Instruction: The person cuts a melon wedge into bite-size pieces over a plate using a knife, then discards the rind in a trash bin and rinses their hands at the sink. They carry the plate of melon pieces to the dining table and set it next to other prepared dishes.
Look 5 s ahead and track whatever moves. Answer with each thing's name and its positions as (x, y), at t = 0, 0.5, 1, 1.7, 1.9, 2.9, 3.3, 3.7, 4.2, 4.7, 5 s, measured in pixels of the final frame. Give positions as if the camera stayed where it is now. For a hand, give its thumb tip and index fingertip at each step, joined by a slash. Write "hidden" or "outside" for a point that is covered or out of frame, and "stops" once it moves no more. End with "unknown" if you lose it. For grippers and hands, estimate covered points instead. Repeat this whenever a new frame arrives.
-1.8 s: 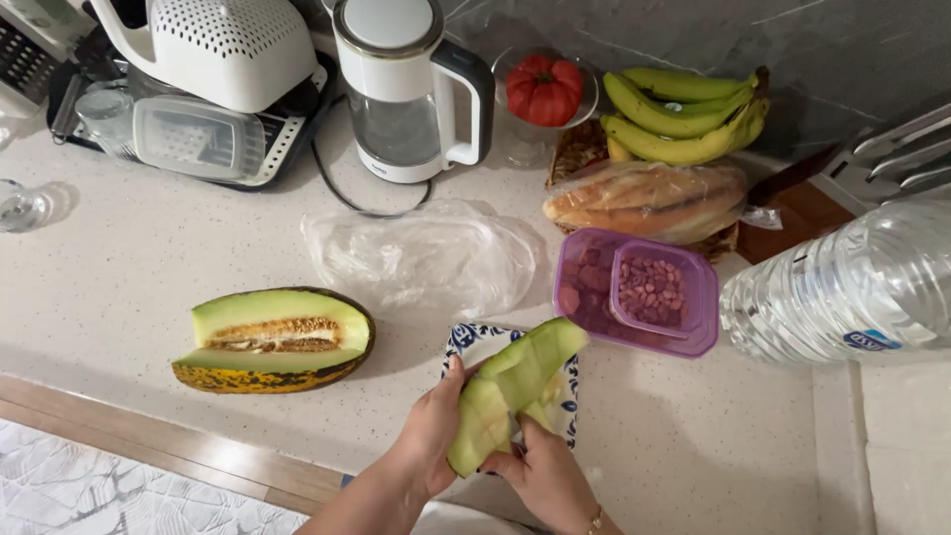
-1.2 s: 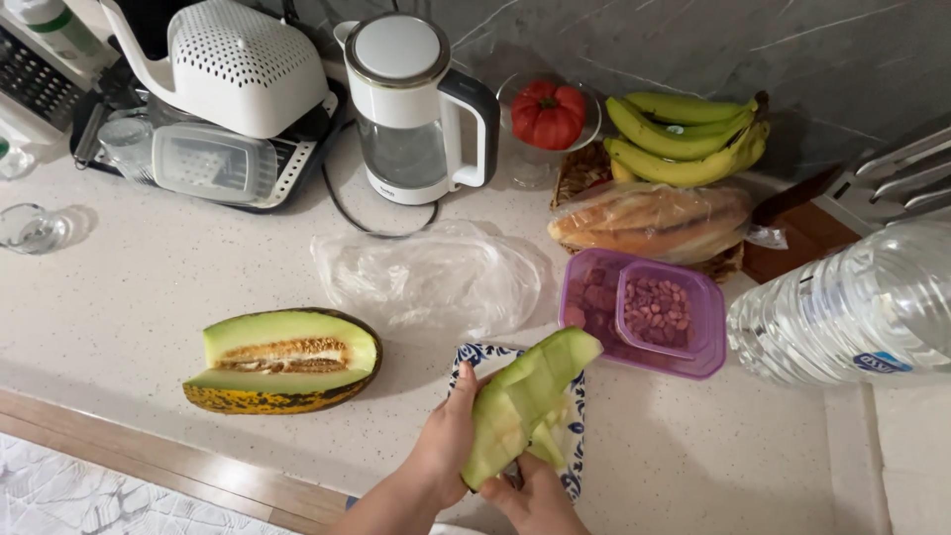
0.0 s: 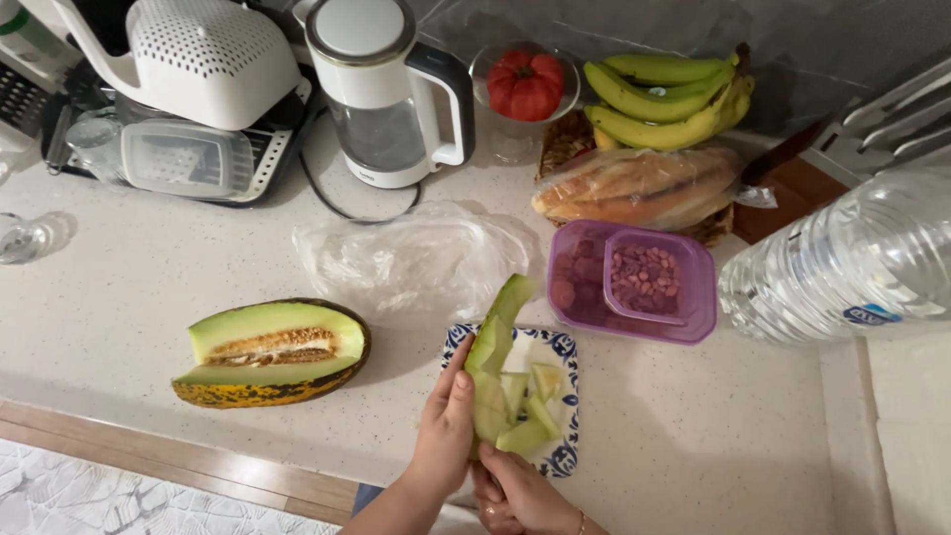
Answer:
melon wedge with thin scored rind: (492, 357) (495, 360) (489, 361) (490, 349) (488, 352) (504, 333) (444, 371) (427, 397) (402, 429) (378, 432) (378, 432)
small kitchen knife: (487, 470) (497, 478) (530, 451) (520, 350) (524, 345) (561, 396) (580, 436) (548, 417) (563, 411) (585, 420) (551, 406)
pale green melon chunk: hidden hidden hidden (464, 439) (464, 439) (464, 439) (464, 439) (464, 439) (464, 439) (475, 439) (488, 423)
left hand: (462, 371)/(474, 341) (472, 376)/(475, 348) (457, 352)/(478, 338) (457, 336)/(489, 330) (463, 343)/(488, 333) (492, 361)/(483, 319) (417, 396)/(415, 357) (384, 408)/(396, 381) (363, 426)/(373, 411) (483, 462)/(465, 405) (495, 436)/(476, 391)
right hand: (485, 445)/(498, 492) (493, 446)/(505, 503) (531, 435)/(533, 482) (551, 360)/(550, 354) (557, 351)/(556, 347) (566, 413)/(583, 402) (569, 452)/(588, 426) (531, 441)/(544, 423) (544, 439)/(548, 422) (571, 440)/(583, 415) (544, 428)/(552, 388)

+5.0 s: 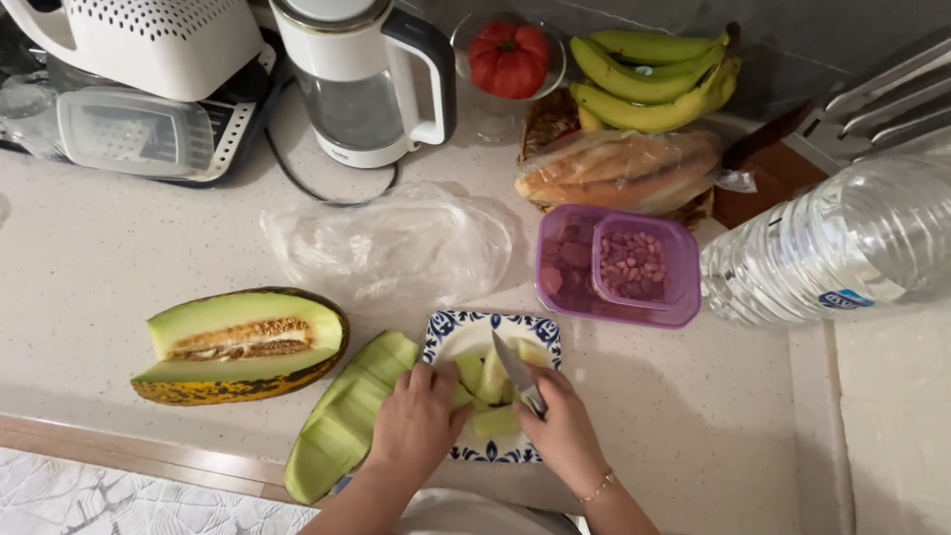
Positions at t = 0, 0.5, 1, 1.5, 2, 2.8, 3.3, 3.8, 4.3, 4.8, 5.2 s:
melon wedge with thin scored rind: (346, 415) (346, 415) (346, 415) (346, 415) (346, 415) (337, 394) (189, 394) (46, 314) (22, 309) stops
small kitchen knife: (525, 382) (512, 372) (516, 410) (515, 426) (547, 434) (379, 378) (459, 314) (326, 294) (339, 395) (376, 323) (264, 303)
large yellow-green melon section with seeds: (244, 346) (244, 346) (244, 346) (244, 346) (244, 346) (244, 346) (244, 346) (267, 352) (285, 354) (277, 354) (260, 360)
pale green melon chunk: (461, 398) (461, 409) (485, 424) (488, 417) hidden hidden hidden hidden hidden hidden hidden
left hand: (468, 412)/(449, 368) (472, 430)/(466, 373) (499, 452)/(489, 379) (498, 452)/(499, 388) (498, 418)/(502, 363) (340, 448)/(281, 381) (192, 488)/(149, 371) (81, 366)/(7, 317) (210, 327)/(233, 309) (206, 338)/(251, 308) (169, 347)/(229, 326)
right hand: (517, 403)/(526, 364) (499, 391)/(512, 355) (498, 451)/(518, 407) (496, 444)/(531, 434) (530, 448)/(558, 444) (393, 370)/(411, 393) (457, 341)/(453, 355) (294, 315)/(320, 296) (298, 421)/(330, 408) (350, 348)/(376, 330) (242, 388)/(289, 301)

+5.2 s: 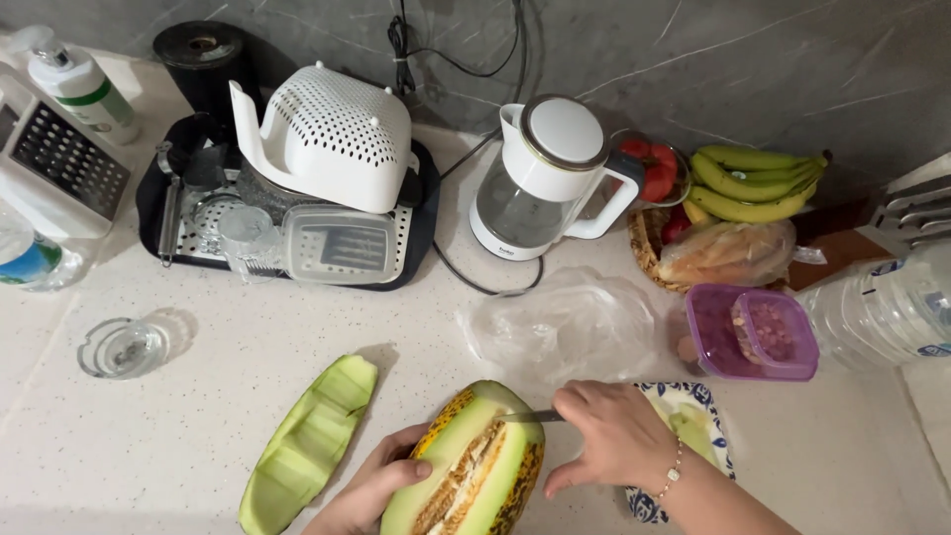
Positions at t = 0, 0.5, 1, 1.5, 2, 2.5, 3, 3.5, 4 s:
small kitchen knife: (544, 416) (548, 416) hidden hidden hidden (498, 490) (488, 479) (494, 486) (554, 468)
large yellow-green melon section with seeds: (467, 464) (470, 459) (467, 450) (467, 444) (472, 419) (455, 432) (458, 442) (458, 450) (273, 360)
thick pointed melon wedge: hidden hidden hidden hidden hidden (511, 421) (509, 431) (514, 420) (488, 366)
left hand: (423, 463)/(431, 434) (430, 445)/(436, 431) (430, 416)/(457, 431) (427, 407)/(457, 414) (429, 399)/(442, 399) (504, 450)/(548, 364) (466, 460)/(520, 419) (474, 461)/(515, 405) (505, 354)/(491, 333)
right hand: (549, 495)/(568, 413) (533, 460)/(561, 425) (524, 438)/(525, 432) (501, 490)/(505, 460) (502, 499)/(524, 489) (505, 494)/(528, 502) (501, 494)/(525, 501) (509, 492)/(531, 508) (557, 480)/(570, 495)

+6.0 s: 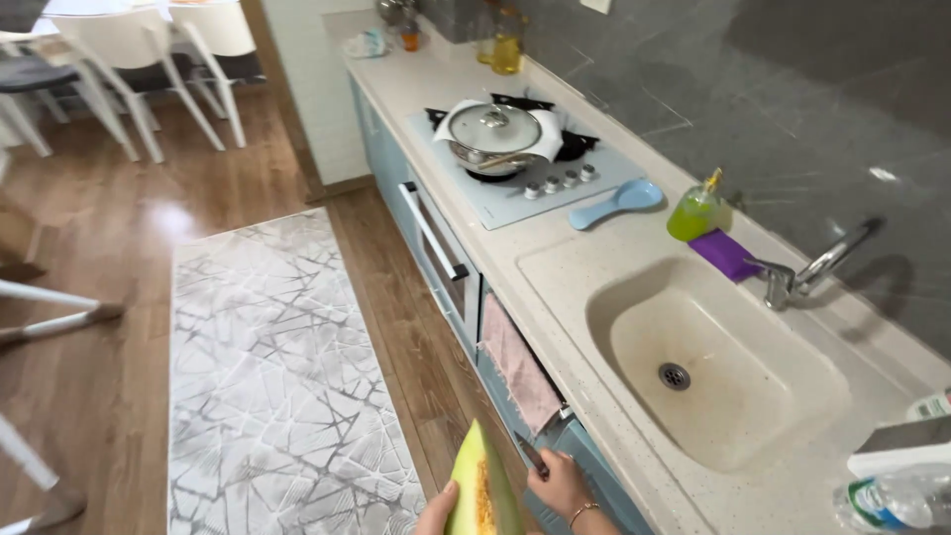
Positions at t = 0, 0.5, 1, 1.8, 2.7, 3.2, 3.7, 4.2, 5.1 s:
small kitchen knife: (535, 461) hidden hidden hidden outside outside outside outside outside
thick pointed melon wedge: (481, 490) (472, 472) outside outside outside outside outside outside outside
light blue cabinet door: (597, 479) outside outside stops
left hand: (448, 504)/(474, 497) (469, 427)/(509, 464) (504, 498)/outside outside outside outside outside outside outside

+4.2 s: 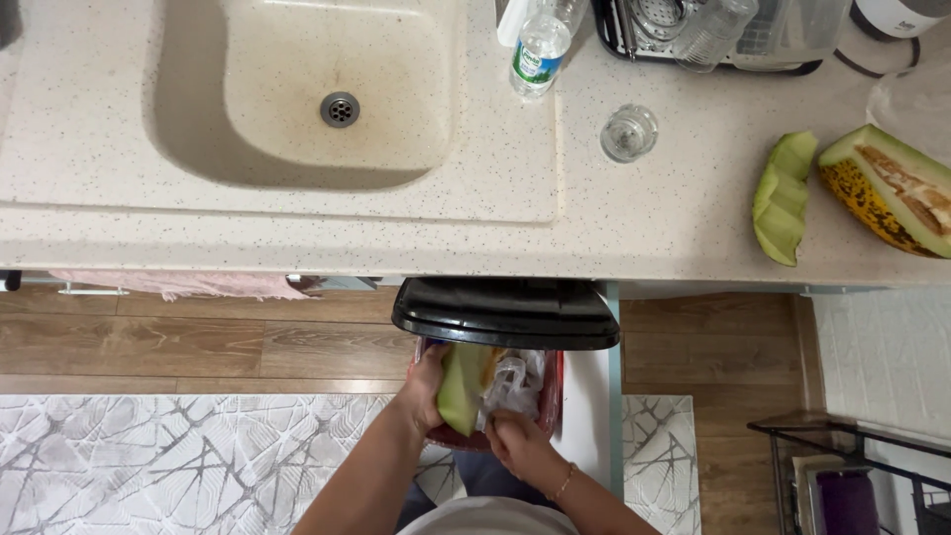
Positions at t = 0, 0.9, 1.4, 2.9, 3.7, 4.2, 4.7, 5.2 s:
small kitchen knife: (484, 412) (509, 371) (508, 388) outside outside outside outside outside
thick pointed melon wedge: (462, 386) (429, 414) (377, 431) outside outside outside outside outside
left hand: (448, 344)/(476, 353) (415, 382)/(448, 398) (366, 400)/(407, 416) outside outside outside outside outside
right hand: (495, 429)/(495, 448) (507, 386)/(512, 378) (506, 402)/(500, 409) outside outside outside outside outside

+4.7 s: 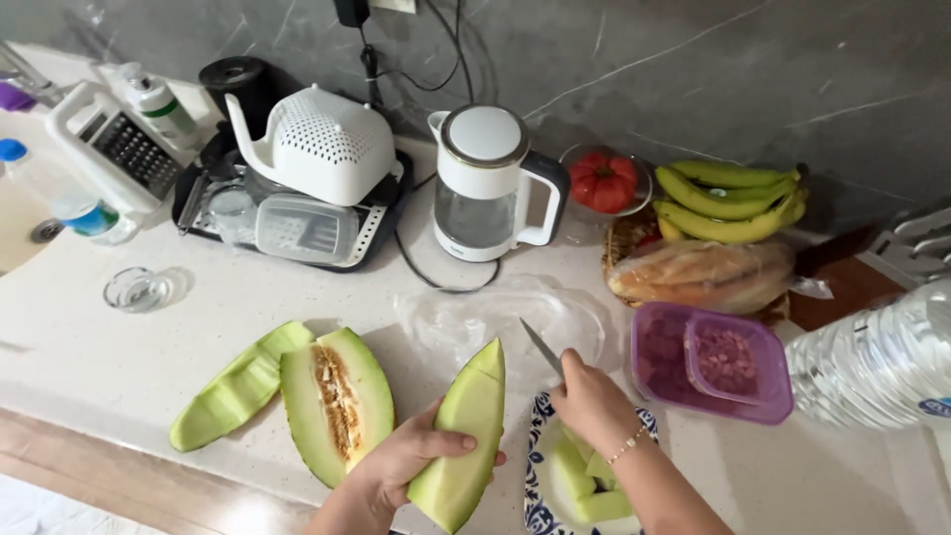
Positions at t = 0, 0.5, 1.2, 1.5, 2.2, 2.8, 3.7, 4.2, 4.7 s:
small kitchen knife: (551, 357) (566, 442) (582, 455) (597, 475) (583, 463) (575, 478) (579, 492) (578, 484) (617, 495)
thick pointed melon wedge: (462, 435) (509, 457) (554, 488) (558, 482) (569, 476) (576, 476) (579, 458) (578, 456) (567, 427)
left hand: (472, 443)/(485, 397) (493, 425)/(538, 437) (568, 522)/(566, 452) (575, 514)/(577, 458) (560, 478)/(574, 461) (578, 531)/(575, 479) (530, 466)/(573, 453) (580, 516)/(585, 452) (526, 410)/(583, 428)
right hand: (560, 387)/(572, 369) (575, 468)/(588, 459) (592, 483)/(602, 471) (609, 508)/(617, 482) (583, 495)/(599, 483) (588, 513)/(599, 490) (582, 512)/(596, 500) (589, 519)/(602, 502) (621, 523)/(622, 481)

